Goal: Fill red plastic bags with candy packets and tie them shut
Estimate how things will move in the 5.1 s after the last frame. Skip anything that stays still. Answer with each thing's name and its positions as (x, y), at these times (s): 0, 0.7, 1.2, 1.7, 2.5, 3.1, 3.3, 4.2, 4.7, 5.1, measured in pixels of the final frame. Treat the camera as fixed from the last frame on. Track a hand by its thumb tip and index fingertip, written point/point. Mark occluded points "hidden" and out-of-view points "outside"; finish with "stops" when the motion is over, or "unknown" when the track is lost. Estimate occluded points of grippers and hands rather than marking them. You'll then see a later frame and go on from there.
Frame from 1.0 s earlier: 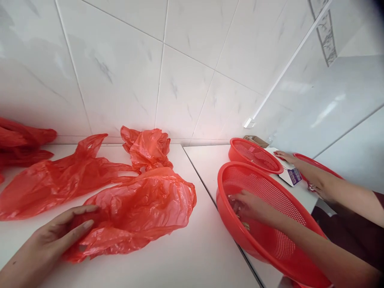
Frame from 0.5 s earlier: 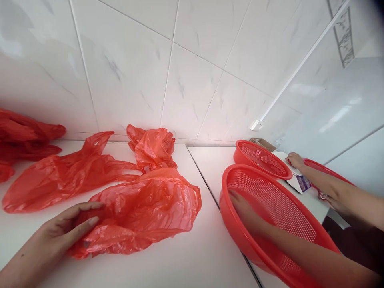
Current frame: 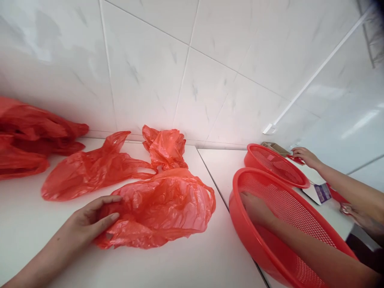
red plastic bag: (161, 210) (161, 226) (166, 214) (167, 214) (163, 215) (156, 222) (163, 219) (127, 254) hidden (59, 278)
green and pink candy packet: hidden hidden hidden (256, 210) outside outside outside hidden hidden hidden
left hand: (122, 213)/(124, 200) (120, 223)/(126, 198) (118, 220)/(125, 198) (122, 219)/(126, 197) (111, 224)/(111, 197) (102, 243)/(104, 214) (97, 241)/(100, 211) unknown

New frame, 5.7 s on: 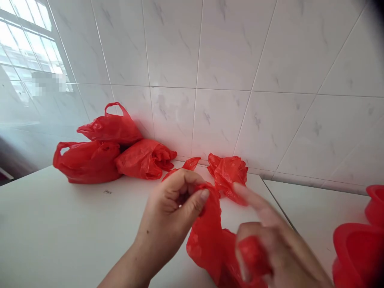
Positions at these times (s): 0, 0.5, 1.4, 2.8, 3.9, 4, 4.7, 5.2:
red plastic bag: (219, 240) (235, 252) (235, 247) (123, 210) (151, 206) stops
red plastic colander basket: (361, 256) (361, 256) (361, 256) (361, 256) outside outside (274, 192) (274, 192)
left hand: (204, 192)/(205, 194) (222, 214)/(231, 224) (218, 221)/(217, 231) (114, 201)/(132, 192) outside outside/(345, 283) (241, 205)/(238, 178) (131, 215)/(124, 187)
right hand: (252, 216)/(234, 192) (242, 198)/(244, 230) (244, 197)/(233, 193) (224, 208)/(220, 208) (225, 213)/(218, 210) (224, 212)/(217, 209) (221, 204)/(220, 209) (219, 209)/(215, 211)

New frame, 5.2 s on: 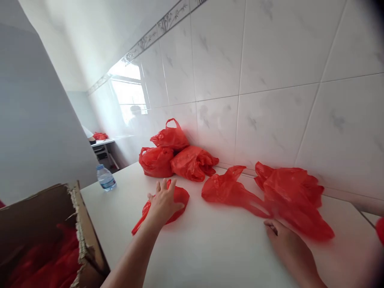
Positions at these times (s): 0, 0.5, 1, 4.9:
red plastic bag: (168, 206) (153, 190) (144, 203) (144, 203)
red plastic bag: (229, 190) (229, 190) (229, 190) (261, 232)
left hand: (181, 205)/(177, 182) (150, 190)/(153, 180) (220, 205)/(224, 185) (223, 206)/(229, 212)
right hand: (269, 227)/(265, 228) (267, 229)/(263, 231) (269, 227)/(264, 230) (270, 255)/(257, 241)

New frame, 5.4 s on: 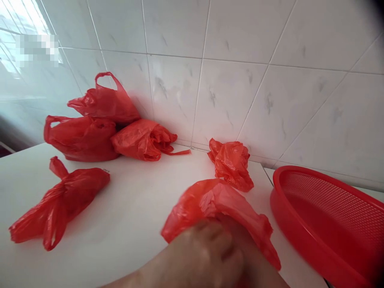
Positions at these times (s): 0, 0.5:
red plastic bag: (211, 215) (207, 228)

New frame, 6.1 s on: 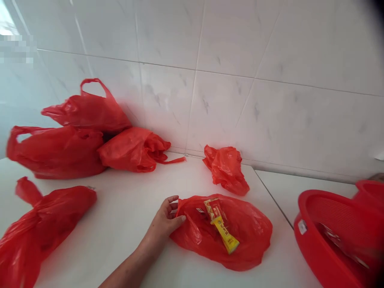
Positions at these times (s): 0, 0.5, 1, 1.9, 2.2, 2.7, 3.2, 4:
red plastic bag: (222, 232) (206, 223) (217, 226) (219, 225) (217, 222) (214, 220) (233, 237) (223, 239)
red and white candy packet: (333, 238) (339, 221) (344, 207) (208, 240) (208, 240) hidden hidden hidden
left hand: (186, 213)/(178, 199) (189, 213)/(179, 196) (188, 216)/(181, 199) (183, 228)/(177, 203) (176, 226)/(175, 207) (161, 190)/(151, 189) (177, 168)/(164, 169) (237, 193)/(236, 178)

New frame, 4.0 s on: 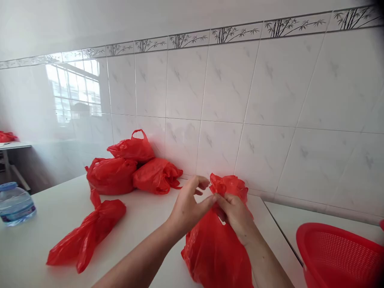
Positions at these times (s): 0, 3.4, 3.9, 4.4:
red plastic bag: (89, 230) outside outside hidden
red plastic bag: (216, 248) outside hidden hidden
left hand: (215, 201)/(213, 191) outside unknown

